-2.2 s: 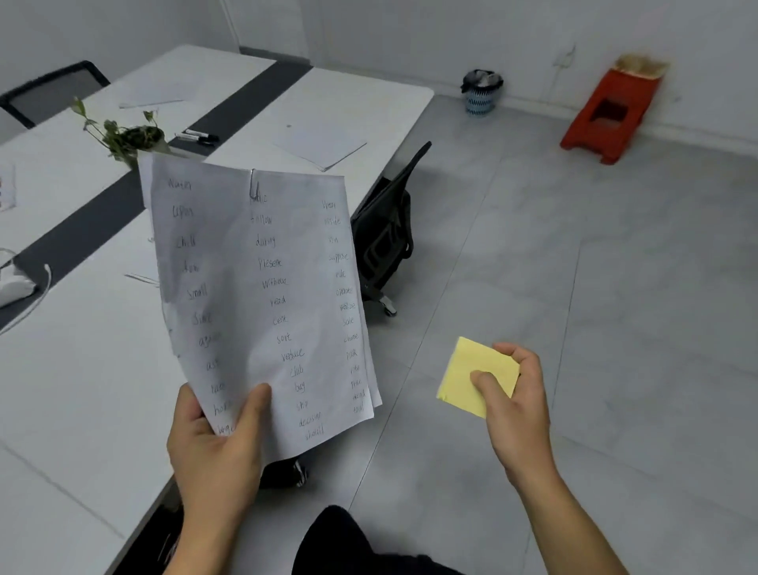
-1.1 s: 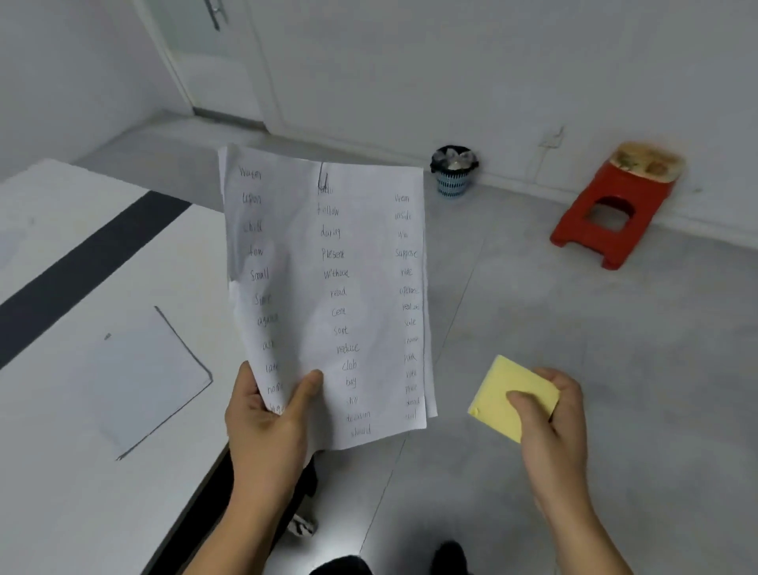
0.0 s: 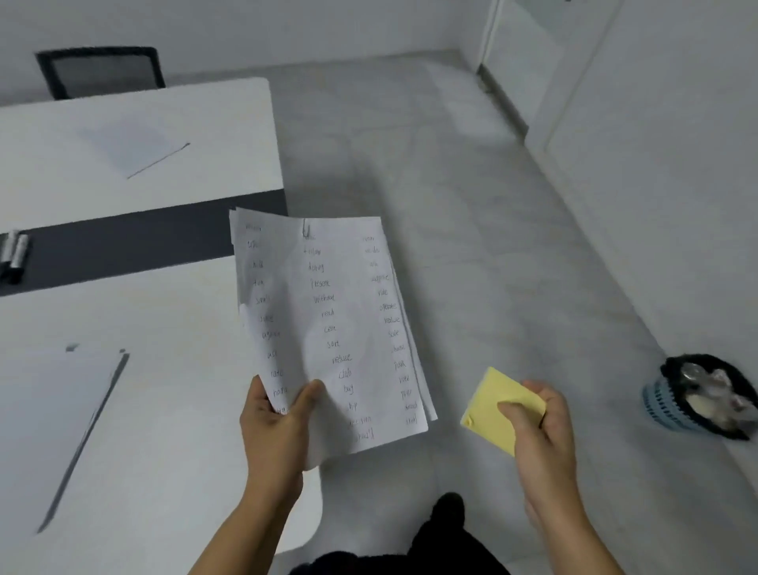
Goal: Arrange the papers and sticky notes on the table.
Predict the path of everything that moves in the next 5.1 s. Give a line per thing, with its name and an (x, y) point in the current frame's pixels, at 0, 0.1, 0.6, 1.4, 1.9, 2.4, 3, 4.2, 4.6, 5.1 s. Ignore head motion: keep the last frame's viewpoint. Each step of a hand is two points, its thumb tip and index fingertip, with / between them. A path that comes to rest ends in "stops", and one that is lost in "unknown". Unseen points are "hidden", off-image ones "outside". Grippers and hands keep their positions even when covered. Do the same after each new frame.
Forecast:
handwritten word-list papers with paperclip: (328, 332) (297, 322) (220, 349) (237, 333) (242, 343) (235, 406) (241, 465) (223, 449) stops
yellow sticky note pad: (502, 410) (480, 359) (357, 264) (264, 247) (269, 260) (263, 313) (258, 350) stops
left hand: (316, 384)/(301, 369) (304, 367)/(284, 357) (235, 347)/(218, 358) (274, 341)/(245, 350) (283, 351)/(256, 363) (286, 407)/(254, 430) (285, 416)/(250, 445) (210, 227)/(155, 231) (281, 418)/(235, 450) outside
right hand: (501, 400)/(520, 381) (479, 351)/(488, 329) (356, 256)/(349, 241) (270, 237)/(260, 231) (294, 262)/(272, 250) (283, 310)/(264, 305) (287, 337)/(260, 341) (267, 162)/(237, 136) (269, 284)/(231, 275) outside

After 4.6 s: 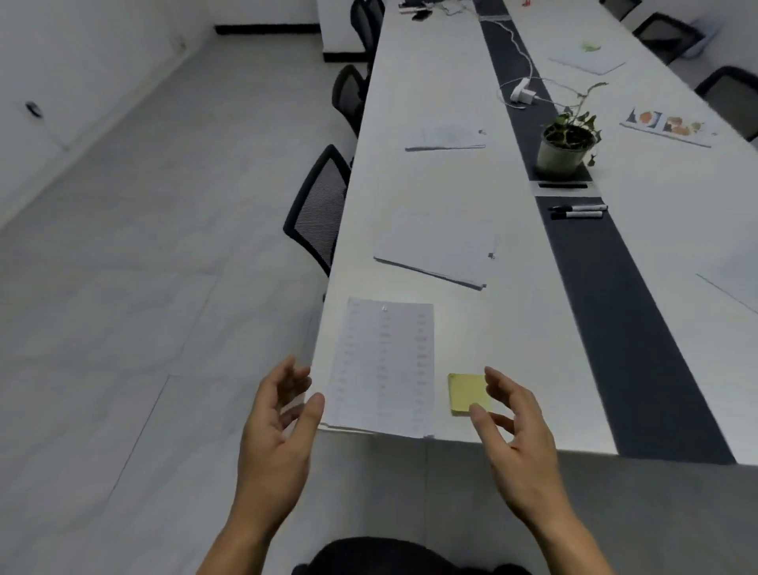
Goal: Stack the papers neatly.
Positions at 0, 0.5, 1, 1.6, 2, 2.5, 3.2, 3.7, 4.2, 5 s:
printed papers with teal binder clip: (447, 138) (447, 138) (447, 138) (447, 138) (447, 138) (447, 138) (429, 148) (417, 148) (420, 146) (399, 132)
blank papers with teal binder clip: (437, 248) (437, 248) (437, 248) (437, 248) (437, 248) (437, 248) (437, 248) (437, 248) (406, 223) (326, 161)
left hand: (317, 396)/(300, 358) (43, 350)/(27, 323) (70, 182)/(62, 165) (188, 95)/(192, 82) (280, 71)/(289, 59) (370, 89)/(380, 87) (414, 131)/(423, 131) (407, 116)/(410, 114) (406, 113)/(408, 110) (375, 99)/(383, 102)
right hand: (473, 407)/(483, 369) (214, 335)/(225, 300) (186, 188)/(203, 171) (247, 113)/(264, 108) (301, 118)/(318, 117) (356, 108)/(371, 111) (387, 127)/(398, 135) (395, 235)/(388, 256) (381, 201)/(373, 222) (294, 149)/(296, 147)

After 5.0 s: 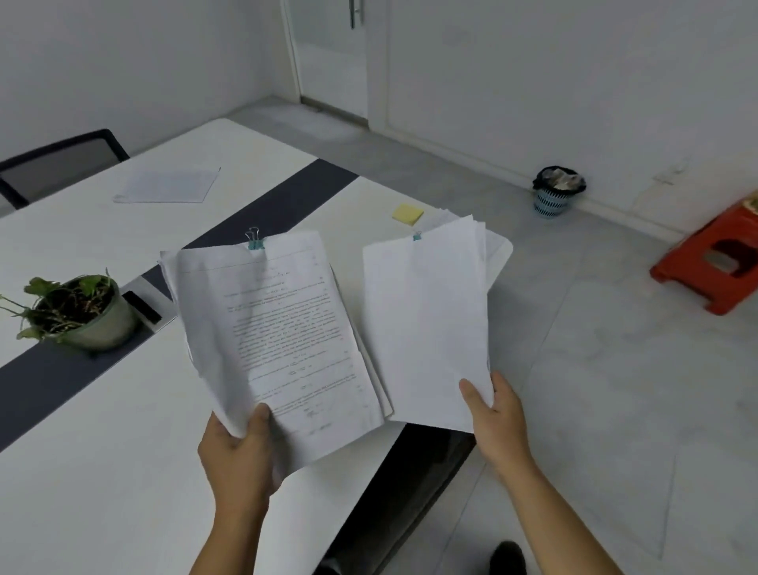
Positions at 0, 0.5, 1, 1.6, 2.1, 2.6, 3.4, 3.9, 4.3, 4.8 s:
printed papers with teal binder clip: (278, 350) (472, 289) (483, 228) (451, 156) (483, 216) (455, 243) (408, 234) (408, 234) hidden hidden
blank papers with teal binder clip: (426, 322) (628, 272) (618, 184) (540, 118) (459, 124) (432, 155) (453, 244) stops
left hand: (260, 406)/(251, 399) (493, 328)/(488, 324) (507, 244)/(498, 242) (499, 147)/(495, 145) (516, 205)/(510, 211) (489, 241)/(480, 249) (496, 244)/(492, 240) (481, 246)/(486, 270) (467, 243)/(472, 272) (480, 224)/(485, 254)
right hand: (464, 380)/(463, 364) (659, 324)/(667, 312) (653, 214)/(653, 204) (567, 129)/(563, 122) (492, 121)/(484, 117) (459, 141)/(453, 139) (443, 211)/(425, 219) (442, 212)/(423, 219) (442, 224)/(417, 231) (454, 215)/(431, 221)

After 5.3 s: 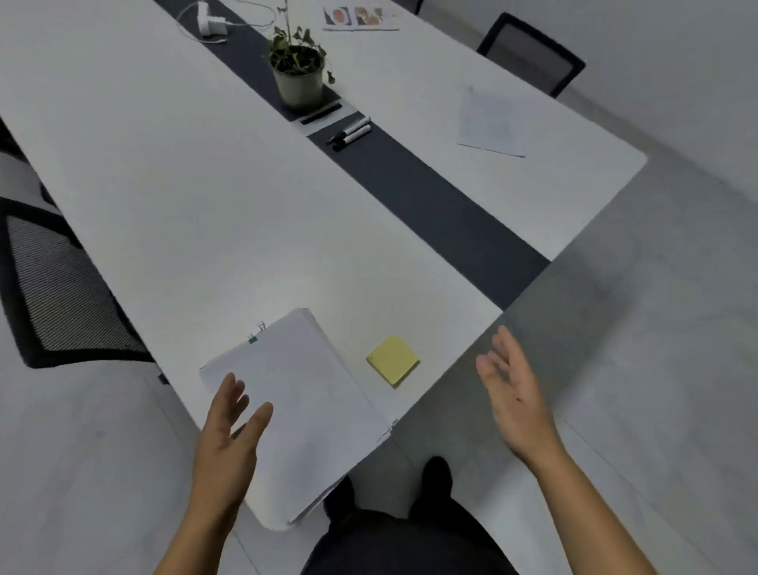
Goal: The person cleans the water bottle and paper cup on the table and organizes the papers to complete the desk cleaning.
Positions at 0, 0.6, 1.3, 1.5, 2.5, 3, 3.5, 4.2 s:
left hand: (266, 404)/(234, 367) (535, 315)/(529, 274) (714, 221)/(697, 190) (722, 181)/(709, 157) (716, 8)/outside outside outside outside
right hand: (481, 357)/(499, 325) (755, 485)/outside outside outside outside outside outside outside

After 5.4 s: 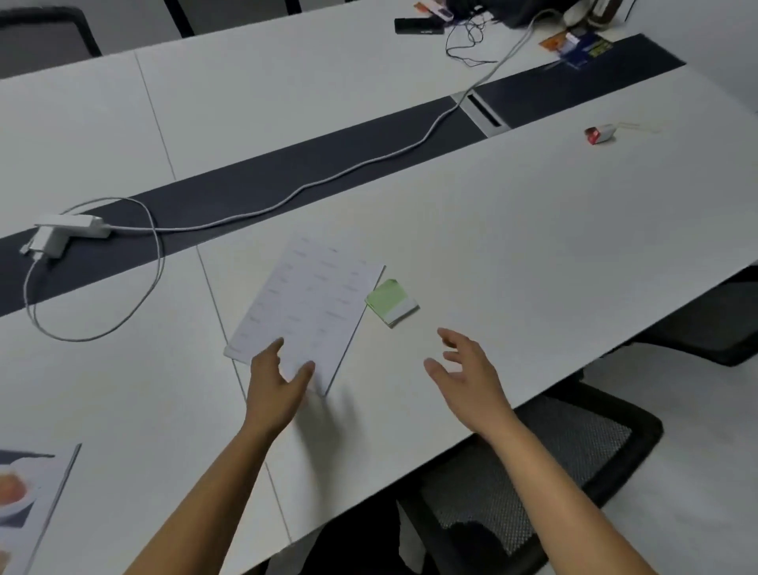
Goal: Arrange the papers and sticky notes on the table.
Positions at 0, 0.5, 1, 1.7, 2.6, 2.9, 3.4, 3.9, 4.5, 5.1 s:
sparsely handwritten papers with paperclip: (308, 311) (311, 321) (316, 341) (309, 410) (288, 555) outside hidden hidden hidden hidden
green and white sticky note pad: (392, 302) (386, 307) (420, 353) (415, 419) (433, 516) outside outside hidden hidden hidden
left hand: (310, 360)/(280, 337) (301, 360)/(259, 348) (314, 378)/(258, 375) (323, 498)/(241, 537) outside outside unknown
right hand: (429, 359)/(439, 328) (380, 328)/(383, 305) (407, 378)/(432, 331) (404, 452)/(427, 381) (431, 566)/(434, 454) outside outside unknown

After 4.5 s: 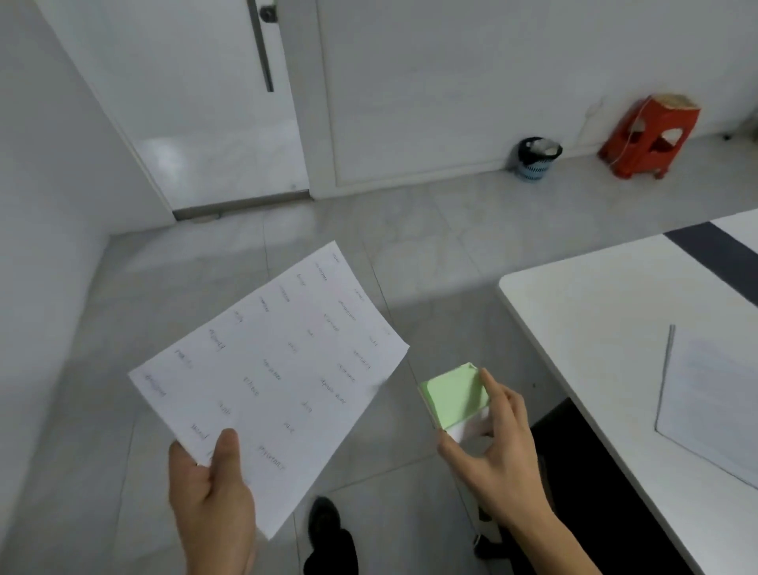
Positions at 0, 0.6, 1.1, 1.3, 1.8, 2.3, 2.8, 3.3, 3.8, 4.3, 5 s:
sparsely handwritten papers with paperclip: (272, 373) (429, 78) (495, 29) (539, 24) (669, 35) outside outside outside outside outside outside
green and white sticky note pad: (457, 401) (512, 132) (543, 54) (568, 41) (672, 61) outside outside outside outside outside outside
left hand: (224, 432)/(219, 421) (393, 96)/(398, 76) (469, 41)/(473, 27) (512, 28)/(517, 20) (643, 36)/(651, 24) (746, 51)/(754, 44) outside outside outside outside outside
right hand: (439, 443)/(476, 367) (491, 145)/(542, 135) (527, 68)/(571, 58) (550, 54)/(595, 48) (653, 72)/(695, 76) (756, 82)/outside outside outside outside outside outside

